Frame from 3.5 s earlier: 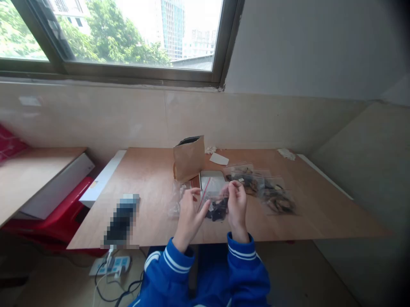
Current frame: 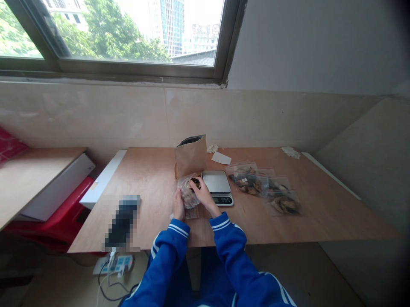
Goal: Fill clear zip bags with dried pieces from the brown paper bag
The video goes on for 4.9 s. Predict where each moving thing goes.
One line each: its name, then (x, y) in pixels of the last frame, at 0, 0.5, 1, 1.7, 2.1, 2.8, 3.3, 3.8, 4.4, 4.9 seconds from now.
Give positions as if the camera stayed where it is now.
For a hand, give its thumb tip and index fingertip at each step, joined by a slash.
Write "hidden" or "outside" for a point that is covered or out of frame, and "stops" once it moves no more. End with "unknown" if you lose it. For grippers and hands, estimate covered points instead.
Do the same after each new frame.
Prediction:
handful of dried pieces: (196, 182) (194, 179) (195, 184) (194, 140) (193, 141) (193, 143) hidden hidden hidden hidden
right hand: (191, 181)/(191, 179) (195, 177)/(193, 176) (189, 182)/(187, 180) (191, 137)/(188, 137) (190, 139)/(188, 139) (189, 138)/(190, 143) (184, 139)/(190, 146) (191, 139)/(190, 144) (183, 201)/(181, 185) (183, 197)/(184, 191)

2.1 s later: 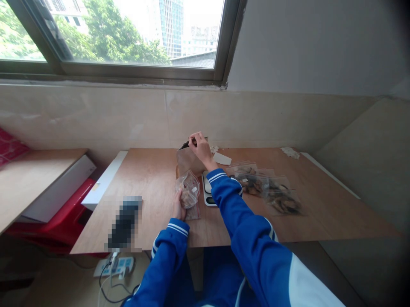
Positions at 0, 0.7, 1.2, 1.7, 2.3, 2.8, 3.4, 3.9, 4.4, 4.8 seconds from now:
right hand: (191, 140)/(189, 140) (190, 139)/(191, 144) (185, 140)/(191, 147) (192, 140)/(191, 145) (185, 201)/(182, 185) (184, 198)/(185, 191) (188, 196)/(187, 196) (189, 196)/(185, 194) (186, 199)/(184, 192) (184, 197)/(184, 190)

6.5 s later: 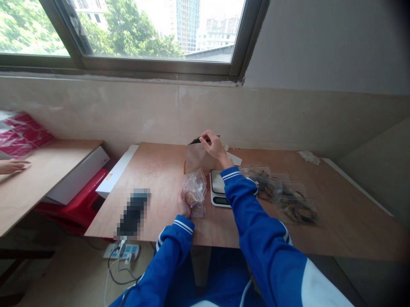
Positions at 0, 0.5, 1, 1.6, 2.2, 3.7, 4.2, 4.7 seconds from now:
clear zip bag: (197, 187) (196, 185) (199, 185) (196, 187) (201, 195) (195, 186) stops
handful of dried pieces: hidden hidden hidden (204, 186) (212, 132) (208, 138) hidden hidden
right hand: (201, 138)/(201, 140) (202, 171)/(201, 173) (194, 195)/(191, 188) (199, 186)/(200, 187) (213, 132)/(213, 133) (206, 136)/(203, 137) (203, 173)/(197, 177) unknown

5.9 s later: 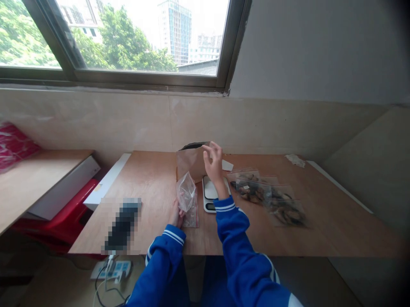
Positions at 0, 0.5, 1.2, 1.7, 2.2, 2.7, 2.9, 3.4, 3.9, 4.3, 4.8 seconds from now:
clear zip bag: (186, 194) (206, 202) (191, 200) (179, 209) stops
clear zip bag of dried pieces: (250, 188) (250, 188) (250, 188) (250, 188) (255, 193) (198, 199) (190, 203) (185, 205) (199, 205) (190, 199) (187, 198)
left hand: (181, 196)/(184, 194) (190, 198)/(191, 201) (173, 202)/(176, 201) (169, 209)/(165, 203) (193, 206)/(189, 194) (200, 201)/(203, 205) (193, 200)/(196, 205) (190, 203)/(194, 210) (182, 202)/(183, 214) (181, 193)/(195, 194) (182, 190)/(188, 187)
right hand: (207, 154)/(203, 151) (218, 185)/(213, 188) (205, 205)/(206, 200) (257, 188)/(254, 181) (259, 189)/(258, 191) (205, 198)/(202, 201) (196, 203)/(192, 206) (190, 206)/(190, 213) (217, 193)/(217, 197) (205, 192)/(207, 191) (184, 194)/(184, 192)

